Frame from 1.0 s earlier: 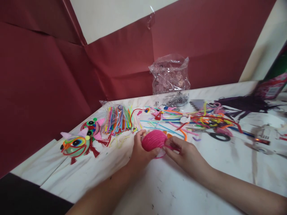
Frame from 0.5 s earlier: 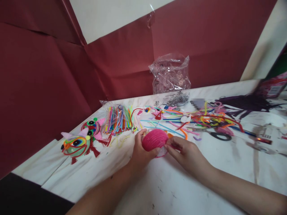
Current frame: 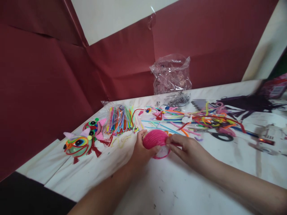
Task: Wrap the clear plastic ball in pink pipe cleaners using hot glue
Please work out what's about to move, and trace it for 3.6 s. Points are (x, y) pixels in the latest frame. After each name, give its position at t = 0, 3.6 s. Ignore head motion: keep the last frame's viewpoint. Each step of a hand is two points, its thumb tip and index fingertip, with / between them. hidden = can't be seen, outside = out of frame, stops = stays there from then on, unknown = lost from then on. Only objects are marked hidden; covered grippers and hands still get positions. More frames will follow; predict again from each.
white hot glue gun: (274, 139) (208, 162)
left hand: (160, 147)/(147, 132) (153, 140)/(146, 131)
right hand: (168, 145)/(169, 150) (200, 167)/(194, 163)

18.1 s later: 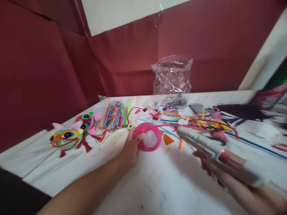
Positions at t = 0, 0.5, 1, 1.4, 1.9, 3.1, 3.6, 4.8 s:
clear plastic ball wrapped in pink pipe cleaners: (148, 137) (143, 133) (150, 141) (158, 145) stops
white hot glue gun: hidden (202, 142) (203, 148) stops
left hand: (145, 134)/(141, 128) (140, 130)/(138, 125) (149, 140)/(142, 130) (161, 152)/(146, 130) (159, 152)/(144, 128) (166, 153)/(147, 131) (162, 150)/(146, 133) (162, 151)/(147, 130)

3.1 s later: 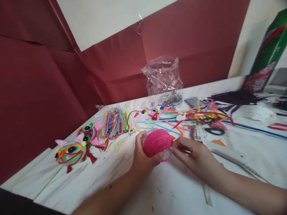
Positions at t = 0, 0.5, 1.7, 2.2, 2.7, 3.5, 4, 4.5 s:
clear plastic ball wrapped in pink pipe cleaners: (158, 145) (158, 145) (158, 144) (158, 145) (158, 144) (159, 146) (147, 138) (152, 144)
left hand: (166, 152)/(146, 133) (163, 150)/(146, 135) (163, 151)/(147, 132) (162, 151)/(146, 135) (163, 152)/(146, 134) (162, 149)/(148, 133) (141, 134)/(141, 130) (147, 138)/(146, 134)
right hand: (172, 146)/(174, 153) (171, 149)/(173, 153) (172, 148)/(175, 156) (172, 150)/(175, 154) (171, 147)/(175, 155) (172, 147)/(175, 151) (183, 145)/(183, 150) (173, 156)/(160, 154)

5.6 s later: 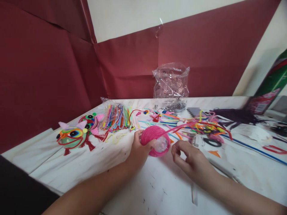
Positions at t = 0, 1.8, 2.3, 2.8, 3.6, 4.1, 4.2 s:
clear plastic ball wrapped in pink pipe cleaners: (155, 141) (144, 133) (135, 130) (140, 128) stops
left hand: (154, 139)/(145, 132) (152, 141)/(135, 126) (132, 126)/(129, 124) (135, 126)/(133, 123) (135, 123)/(137, 121) (136, 125)/(137, 121) (136, 125)/(137, 121)

